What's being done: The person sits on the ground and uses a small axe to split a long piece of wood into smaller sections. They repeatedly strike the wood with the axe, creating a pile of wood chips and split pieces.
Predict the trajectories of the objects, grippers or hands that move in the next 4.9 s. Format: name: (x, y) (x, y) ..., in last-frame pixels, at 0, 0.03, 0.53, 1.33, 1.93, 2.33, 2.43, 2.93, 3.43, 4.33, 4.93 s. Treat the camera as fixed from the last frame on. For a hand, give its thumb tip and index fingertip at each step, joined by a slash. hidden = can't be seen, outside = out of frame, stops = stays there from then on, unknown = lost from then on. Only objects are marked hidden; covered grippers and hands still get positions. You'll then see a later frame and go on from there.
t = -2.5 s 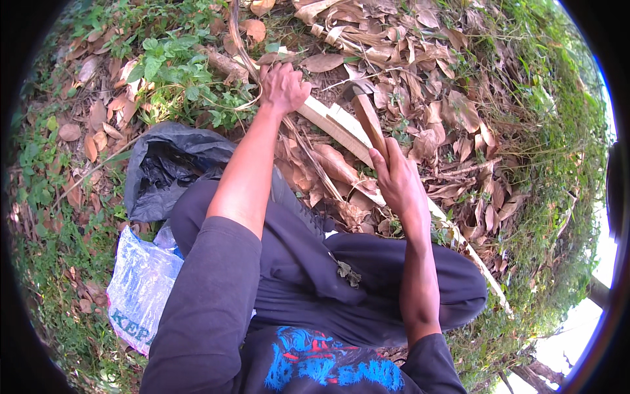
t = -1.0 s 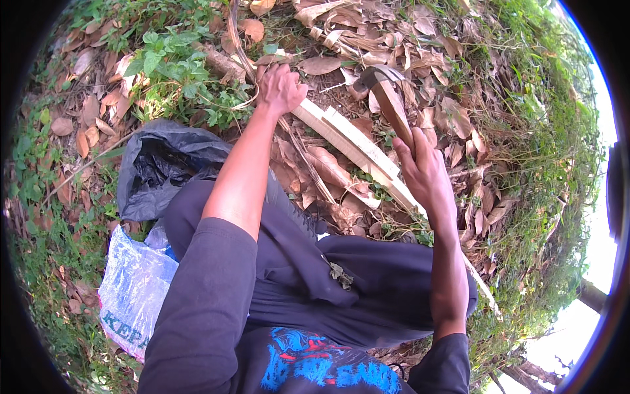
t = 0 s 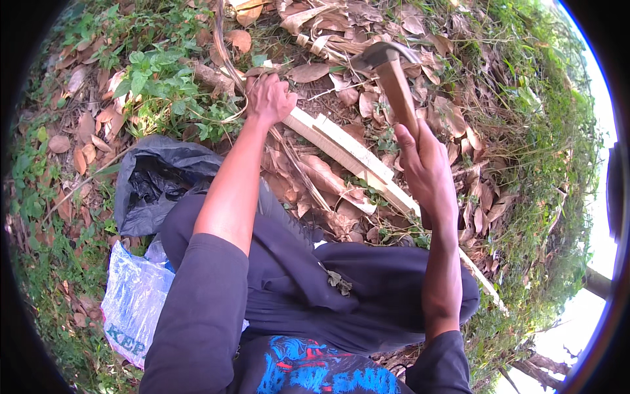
claw hammer with wooden handle: (399, 94) (407, 91) (396, 95) (393, 96) (378, 113) (397, 94) (366, 129) (380, 102) (363, 117) (401, 140) (371, 123)
left hand: (291, 93)/(283, 96) (291, 93)/(282, 96) (291, 94)/(285, 96) (290, 92)/(282, 98) (293, 94)/(286, 95) (290, 94)/(283, 98) (292, 92)/(284, 97) (292, 93)/(283, 98) (292, 93)/(283, 99) (324, 111)/(325, 104) (328, 115)/(327, 108)
right hand: (396, 126)/(405, 141) (398, 124)/(406, 140) (392, 125)/(400, 141) (393, 125)/(403, 141) (382, 139)/(392, 151) (391, 127)/(399, 144) (376, 145)/(388, 157) (386, 125)/(400, 137) (374, 135)/(390, 146) (404, 164)/(410, 182) (375, 141)/(384, 152)

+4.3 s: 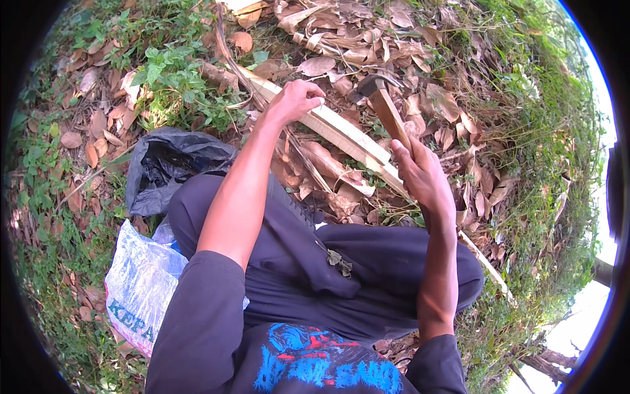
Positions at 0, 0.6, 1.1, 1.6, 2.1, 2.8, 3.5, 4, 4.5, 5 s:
claw hammer with wooden handle: (391, 120) (364, 109) (361, 109) (360, 113) (359, 106) (382, 86) (361, 115) (364, 102) (375, 97) (379, 91)
right hand: (395, 141)/(404, 160) (367, 124)/(378, 136) (362, 122)/(371, 134) (368, 125)/(377, 139) (364, 122)/(375, 135) (380, 108)/(388, 125) (366, 124)/(377, 137) (365, 120)/(376, 132) (371, 118)/(379, 132) (376, 113)/(385, 127)

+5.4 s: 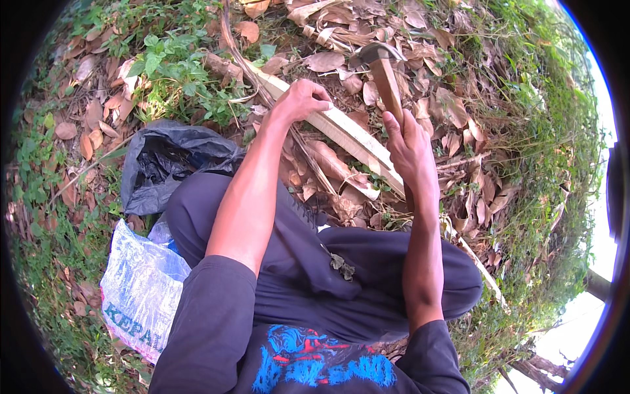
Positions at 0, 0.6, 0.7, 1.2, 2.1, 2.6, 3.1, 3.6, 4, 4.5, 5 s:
claw hammer with wooden handle: (389, 92) (380, 101) (370, 116) (365, 112) (373, 109) (330, 102) (285, 110) (294, 110) (298, 114) (300, 95) (314, 61)
left hand: (327, 107)/(327, 103) (323, 103)/(328, 99) (323, 104)/(327, 100) (329, 105)/(328, 101) (328, 107)/(326, 104) (342, 99)/(328, 105) (307, 101)/(297, 90) (319, 95)/(309, 81) (324, 97)/(314, 81) (326, 79)/(310, 73) (338, 52)/(326, 36)
right hand: (384, 114)/(393, 129) (378, 122)/(385, 135) (373, 127)/(381, 140) (369, 126)/(379, 139) (377, 126)/(385, 141) (326, 133)/(335, 133) (337, 147)/(361, 136) stops

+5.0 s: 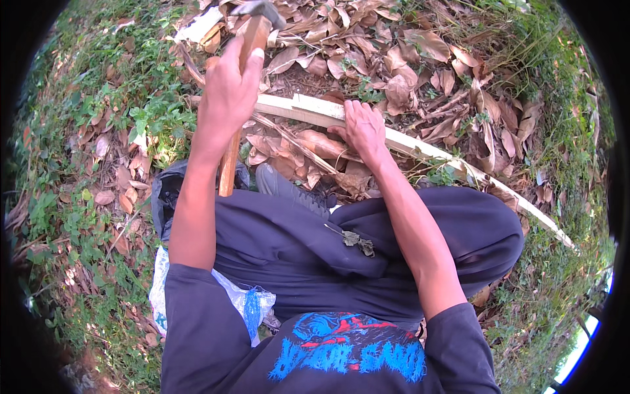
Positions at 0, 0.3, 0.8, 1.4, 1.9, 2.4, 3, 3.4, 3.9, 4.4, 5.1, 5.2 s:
claw hammer with wooden handle: (246, 71) (263, 108) (262, 98) (248, 67) (261, 98) (256, 124) (250, 70) (239, 66) (274, 87) (244, 86) (244, 104) (250, 105)
left hand: (256, 54)/(249, 45) (275, 89)/(266, 85) (275, 80)/(264, 69) (265, 59)/(255, 50) (270, 84)/(262, 74) (269, 97)/(268, 81) (271, 55)/(265, 48) (256, 55)/(247, 40) (281, 93)/(277, 70) (252, 66)/(241, 57) (248, 81)/(244, 75) (248, 84)/(248, 79)

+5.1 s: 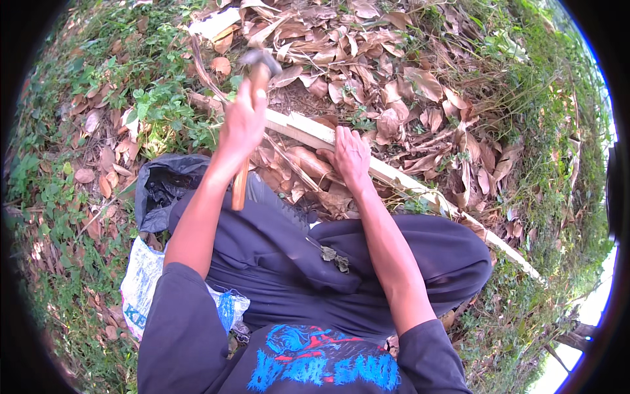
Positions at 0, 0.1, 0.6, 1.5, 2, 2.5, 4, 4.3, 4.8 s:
claw hammer with wooden handle: (253, 108) (258, 111) (249, 82) (263, 135) (254, 119) (234, 92) (353, 99) (361, 107) (341, 119)
left hand: (263, 88)/(259, 81) (262, 90)/(261, 86) (261, 74)/(255, 66) (263, 106)/(261, 107) (262, 97)/(261, 104) (241, 73)/(243, 79) (279, 96)/(282, 94) (300, 119)/(297, 109) (298, 121)/(299, 113)
right hand: (321, 153)/(339, 136) (323, 154)/(341, 138) (322, 153)/(341, 137) (321, 152)/(341, 135) (322, 152)/(341, 136) (322, 153)/(340, 135) (344, 116)/(349, 119) (357, 119)/(365, 129) (339, 130)/(352, 137)

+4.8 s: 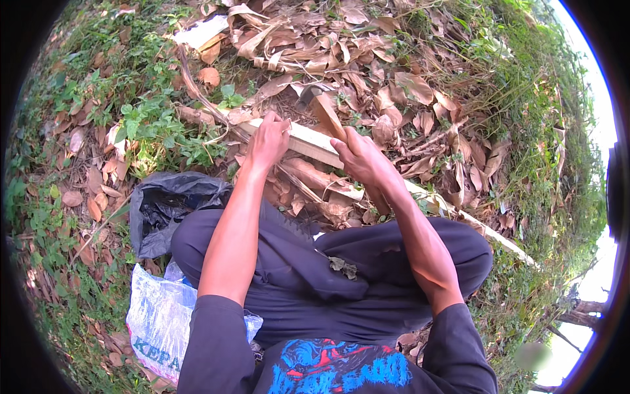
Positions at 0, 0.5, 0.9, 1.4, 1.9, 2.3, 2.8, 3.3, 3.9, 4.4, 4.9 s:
claw hammer with wooden handle: (335, 128) (335, 125) (325, 105) (328, 92) (327, 83) (325, 82) (325, 87) (331, 111) (376, 141) (370, 152) (344, 157)
long pale wooden plank with short strip attached: (340, 157) (340, 157) (340, 157) (340, 157) (340, 157) (340, 157) (340, 157) (340, 157) (352, 154) (346, 145) (333, 142)
left hand: (288, 132)/(288, 124) (290, 130)/(290, 123) (268, 125)/(276, 118) (260, 123)/(241, 119) (260, 123)/(244, 119) (254, 117)/(247, 120) (260, 114)/(255, 110) (289, 135)/(277, 117) (282, 119)/(252, 129) (269, 103)/(275, 107) (269, 105)/(273, 113)
right hand: (333, 139)/(346, 145) (335, 141)/(347, 146) (328, 120)/(337, 107) (330, 108)/(350, 107) (328, 100)/(346, 99) (328, 99)/(350, 100) (329, 103)/(349, 104) (337, 128)/(356, 130) (377, 161)/(386, 169) (372, 174)/(379, 178) (348, 176)/(358, 182)

